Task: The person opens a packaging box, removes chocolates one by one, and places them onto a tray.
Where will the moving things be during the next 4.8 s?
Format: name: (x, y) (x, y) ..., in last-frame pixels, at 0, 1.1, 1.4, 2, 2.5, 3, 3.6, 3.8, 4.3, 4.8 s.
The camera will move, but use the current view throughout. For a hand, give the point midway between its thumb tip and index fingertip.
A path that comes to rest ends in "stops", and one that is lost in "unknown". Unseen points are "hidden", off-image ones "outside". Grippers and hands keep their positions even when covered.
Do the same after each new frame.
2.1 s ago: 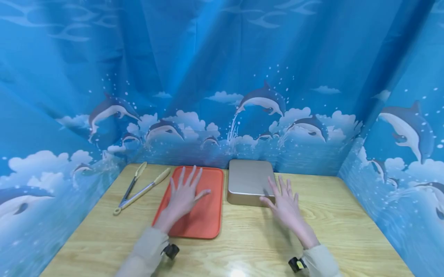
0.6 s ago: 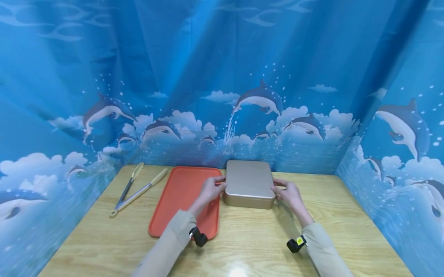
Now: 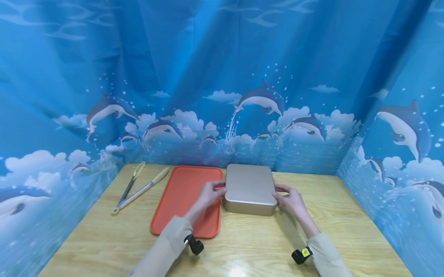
square metal tin base: (250, 208) (249, 227) (249, 232) (251, 239) (252, 233) stops
square metal tin lid: (250, 184) (249, 198) (248, 201) (249, 206) (249, 206) (250, 206) (249, 204) (250, 201) (250, 195) (250, 190)
left hand: (225, 185) (222, 202) (221, 205) (221, 209) (221, 203) (221, 204) (221, 202) (221, 198) (221, 191) (220, 182)
right hand: (273, 191) (274, 205) (275, 209) (276, 210) (274, 204) (274, 204) (275, 202) (277, 199) (277, 193) (275, 188)

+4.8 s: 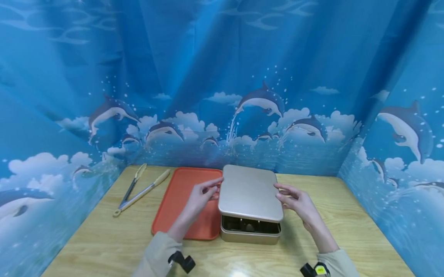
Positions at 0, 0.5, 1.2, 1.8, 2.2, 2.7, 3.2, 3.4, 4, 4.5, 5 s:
square metal tin lid: (250, 192) (250, 187) (250, 176) (253, 190) (259, 191) (287, 192) (311, 205) (315, 210) (322, 221) (319, 225) (319, 224)
left hand: (220, 184) (219, 180) (218, 174) (224, 186) (232, 190) (261, 193) (290, 207) (295, 215) (305, 227) (301, 230) (308, 225)
right hand: (276, 189) (278, 189) (279, 183) (281, 190) (286, 193) (314, 194) (337, 206) (341, 210) (351, 220) (346, 224) unknown

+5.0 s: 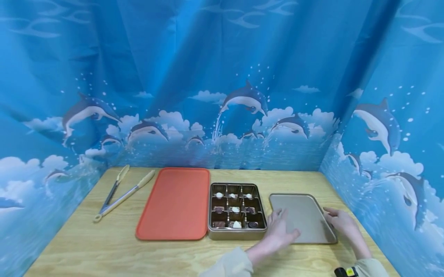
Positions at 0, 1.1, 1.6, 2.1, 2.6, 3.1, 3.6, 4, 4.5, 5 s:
metal tongs with cream tips: (120, 194) (120, 194) (120, 194) (123, 189) (126, 188) (126, 185) (139, 178) (155, 175) (173, 177) (186, 169)
left hand: (293, 219) (200, 166) (149, 171) (126, 186) (126, 188) (127, 182) (146, 172) (162, 171) (190, 177) (201, 174)

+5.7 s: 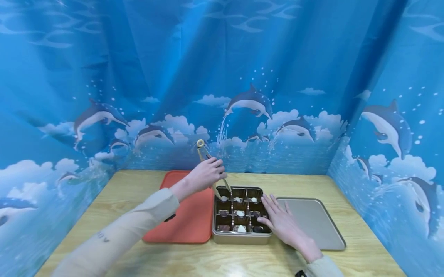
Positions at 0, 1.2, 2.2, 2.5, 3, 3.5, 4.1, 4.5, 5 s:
metal tongs with cream tips: (214, 169) (217, 172) (184, 165) (164, 164) (156, 163) (157, 165) (171, 171) (191, 168) (225, 166)
white chocolate piece: (224, 199) (225, 198) (211, 182) (191, 178) (176, 179) stops
left hand: (220, 179) (222, 181) (196, 173) (177, 169) (164, 167) (163, 168) (185, 174) (206, 173) (234, 172)

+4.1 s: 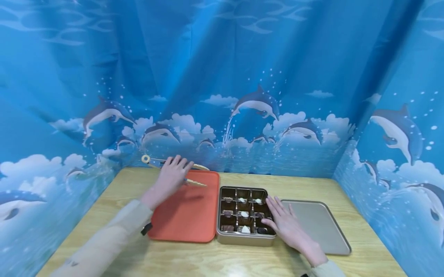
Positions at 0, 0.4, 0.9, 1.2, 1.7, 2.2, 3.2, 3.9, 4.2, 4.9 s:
metal tongs with cream tips: (177, 169) (197, 167) (231, 167) (237, 170) (244, 173) (243, 173) (229, 169) (196, 161) (178, 160) (177, 165)
white chocolate piece: (242, 200) (242, 200) (242, 200) (242, 200) (242, 200) (244, 199) (248, 193) (223, 179) (205, 174) (196, 180)
left hand: (191, 174) (211, 173) (240, 172) (243, 177) (247, 182) (245, 183) (237, 179) (207, 169) (190, 162) (183, 172)

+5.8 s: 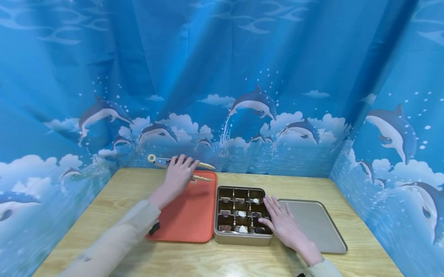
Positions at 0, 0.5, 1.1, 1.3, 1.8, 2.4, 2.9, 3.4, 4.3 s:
metal tongs with cream tips: (182, 166) (214, 163) (245, 170) (248, 172) (254, 176) (246, 175) (240, 173) (252, 176) (232, 170)
white chocolate piece: (256, 201) (256, 201) (256, 201) (256, 201) (257, 200) (258, 199) (255, 201) (258, 200) (252, 188)
left hand: (196, 169) (228, 167) (251, 176) (252, 180) (255, 187) (252, 182) (249, 178) (254, 184) (242, 175)

